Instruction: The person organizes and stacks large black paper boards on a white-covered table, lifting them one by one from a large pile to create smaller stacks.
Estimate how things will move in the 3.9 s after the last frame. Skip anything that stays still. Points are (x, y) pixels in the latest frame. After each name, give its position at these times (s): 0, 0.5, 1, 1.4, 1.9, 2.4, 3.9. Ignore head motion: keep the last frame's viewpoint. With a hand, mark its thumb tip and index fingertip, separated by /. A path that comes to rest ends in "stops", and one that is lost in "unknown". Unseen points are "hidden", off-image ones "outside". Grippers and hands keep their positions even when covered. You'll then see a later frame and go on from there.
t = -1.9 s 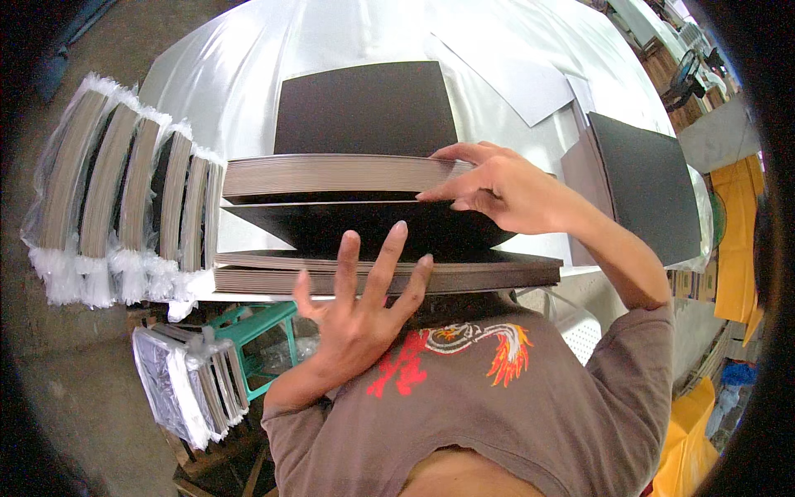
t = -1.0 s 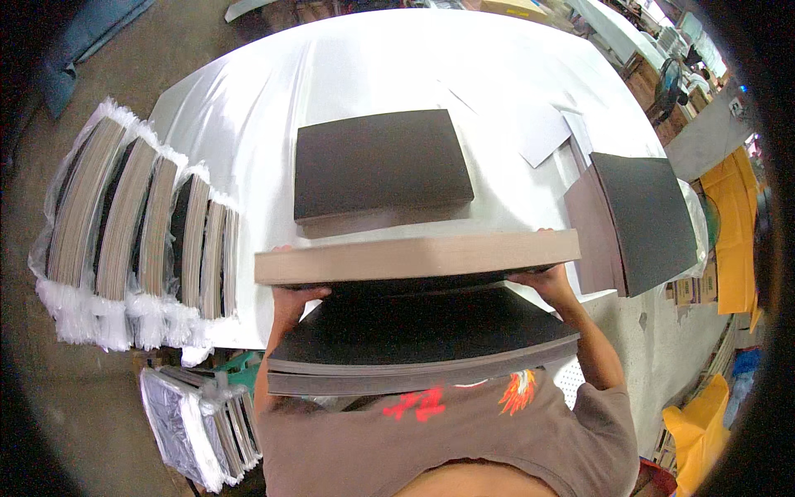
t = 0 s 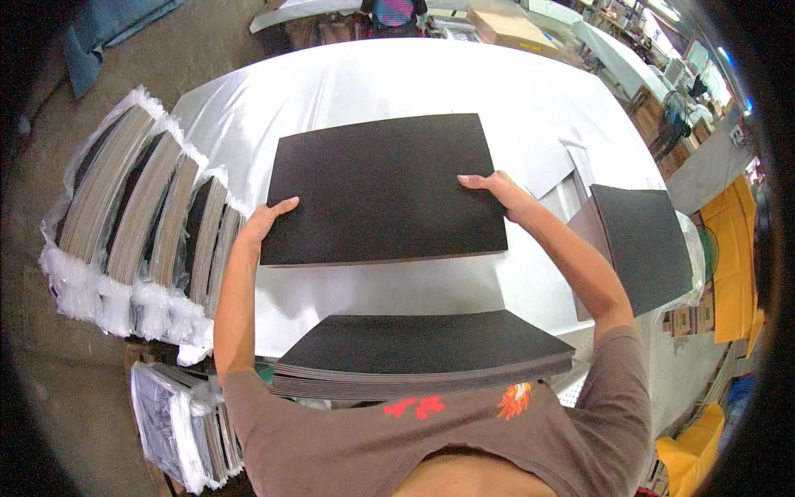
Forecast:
batch of black paper boards: (383, 190) (379, 156) (375, 162) (386, 171) (397, 189) (396, 178) (396, 178)
thick stack of black paper boards: (420, 354) (420, 354) (420, 354) (420, 354) (420, 354) (420, 354) (637, 237)
left hand: (294, 197)/(292, 207) (260, 189)/(288, 176) (304, 158)/(317, 155) (347, 149)/(338, 142) (333, 217)/(329, 200) (319, 223)/(319, 207) (616, 223)/(567, 204)
right hand: (462, 180)/(464, 187) (467, 164)/(462, 169) (432, 233)/(421, 234) (403, 245)/(394, 253) (397, 252)/(392, 262) (411, 251)/(407, 265) (685, 210)/(678, 208)

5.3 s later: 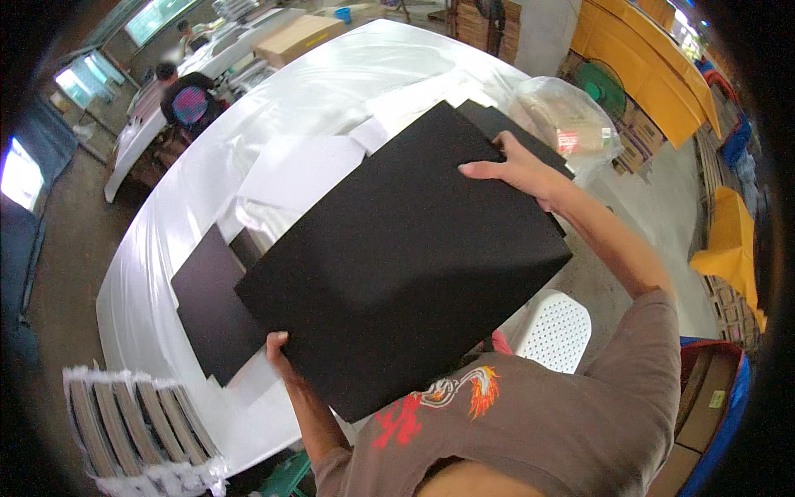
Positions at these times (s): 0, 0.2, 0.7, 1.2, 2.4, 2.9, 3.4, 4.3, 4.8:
thick stack of black paper boards: (404, 261) (356, 293) (293, 385) (311, 408) (300, 429) (296, 429) stops
batch of black paper boards: hidden hidden hidden hidden (260, 403) (257, 395) (236, 388) stops
left hand: (283, 334)/(296, 312) (250, 365)/(259, 334) (209, 441)/(192, 417) (212, 431)/(200, 422) (304, 440)/(278, 412) (293, 439)/(275, 413) (293, 440)/(270, 411) (308, 435)/(275, 411) (293, 438)/(275, 410)
right hand: (466, 169)/(487, 152) (432, 220)/(466, 176) (383, 372)/(390, 304) (384, 367)/(393, 295) (302, 386)/(278, 349) (290, 371)/(267, 342) (276, 360)/(265, 356) (299, 382)/(257, 340) (292, 376)/(256, 349)

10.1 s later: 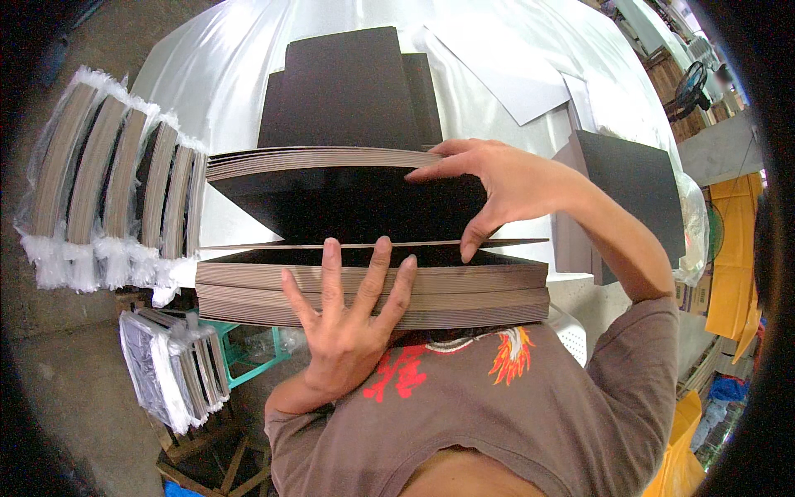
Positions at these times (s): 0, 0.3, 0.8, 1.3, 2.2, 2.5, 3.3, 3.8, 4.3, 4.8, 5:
left hand: (392, 299)/(406, 261) (391, 300)/(406, 262) (394, 300)/(406, 263) (392, 304)/(408, 268) (399, 303)/(410, 266) (393, 306)/(408, 275) (400, 302)/(410, 270) (397, 305)/(412, 272) (397, 305)/(414, 274) stops
right hand: (470, 257)/(419, 171) (472, 249)/(420, 162) (468, 209)/(420, 178) (461, 228)/(417, 184) (459, 238)/(422, 185) (461, 223)/(423, 196) (458, 232)/(419, 188) (456, 216)/(421, 191) (455, 216)/(417, 190) (464, 210)/(427, 199) (455, 235)/(429, 187)

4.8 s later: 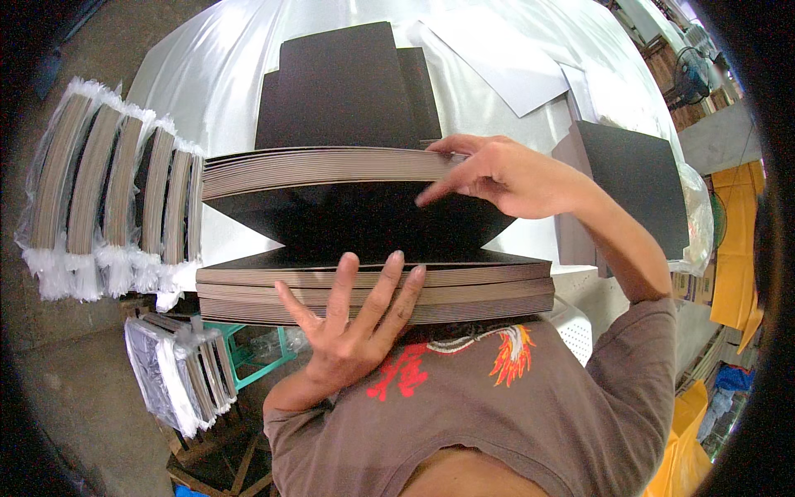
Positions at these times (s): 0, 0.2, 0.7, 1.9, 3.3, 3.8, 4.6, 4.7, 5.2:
thick stack of black paper boards: (376, 287) (376, 290) (376, 289) (376, 293) (375, 290) (375, 291) (375, 293) (375, 292) (360, 309)
batch of black paper boards: (358, 190) (357, 190) (357, 195) (358, 195) (354, 187) (355, 194) (356, 190) (354, 189) (365, 221)
left hand: (399, 305)/(415, 273) (394, 302)/(417, 275) (400, 306)/(416, 274) (397, 307)/(417, 275) (399, 304)/(420, 273) (399, 308)/(421, 277) (402, 308)/(419, 280) (403, 309)/(421, 280) (194, 302)/(121, 253)
right hand: (465, 205)/(427, 195) (457, 231)/(428, 183) (464, 217)/(423, 199) (463, 207)/(429, 208) (478, 251)/(428, 203) (473, 253)/(431, 200) (472, 216)/(427, 201) (472, 219)/(424, 202) (511, 246)/(481, 175)

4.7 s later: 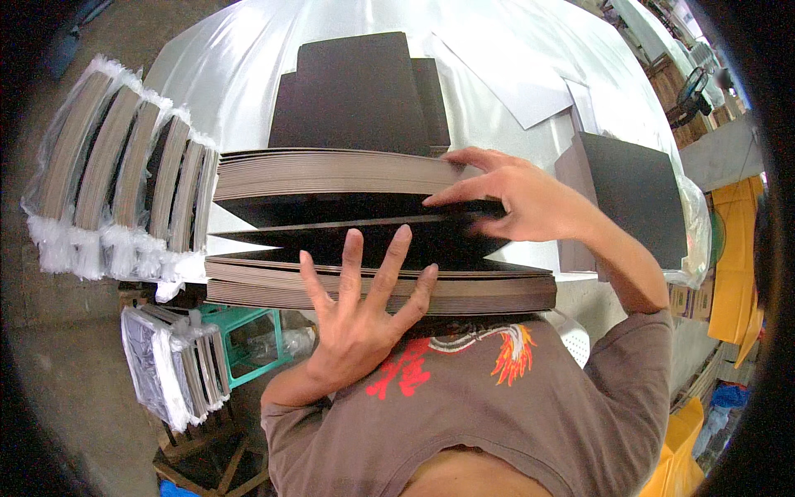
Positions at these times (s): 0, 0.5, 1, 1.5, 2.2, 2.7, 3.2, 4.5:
thick stack of black paper boards: (383, 285) (367, 300) (367, 300) (367, 300) (367, 300) (367, 300) (382, 258) (392, 251)
batch of black paper boards: (365, 186) (373, 220) (381, 209) (383, 186) (348, 69) (353, 97) stops
left hand: (409, 302)/(428, 272) (200, 284)/(130, 229) (250, 232)/(230, 196) (297, 232)/(278, 201) (263, 76)/(256, 82) (248, 154)/(234, 112) (269, 255)/(244, 232) (415, 285)/(421, 251)
right hand: (479, 215)/(435, 196) (515, 245)/(488, 175) (479, 236)/(491, 202) (465, 237)/(472, 199) (428, 60)/(443, 62) (444, 116)/(435, 71) (476, 284)/(502, 237) (507, 236)/(472, 187)

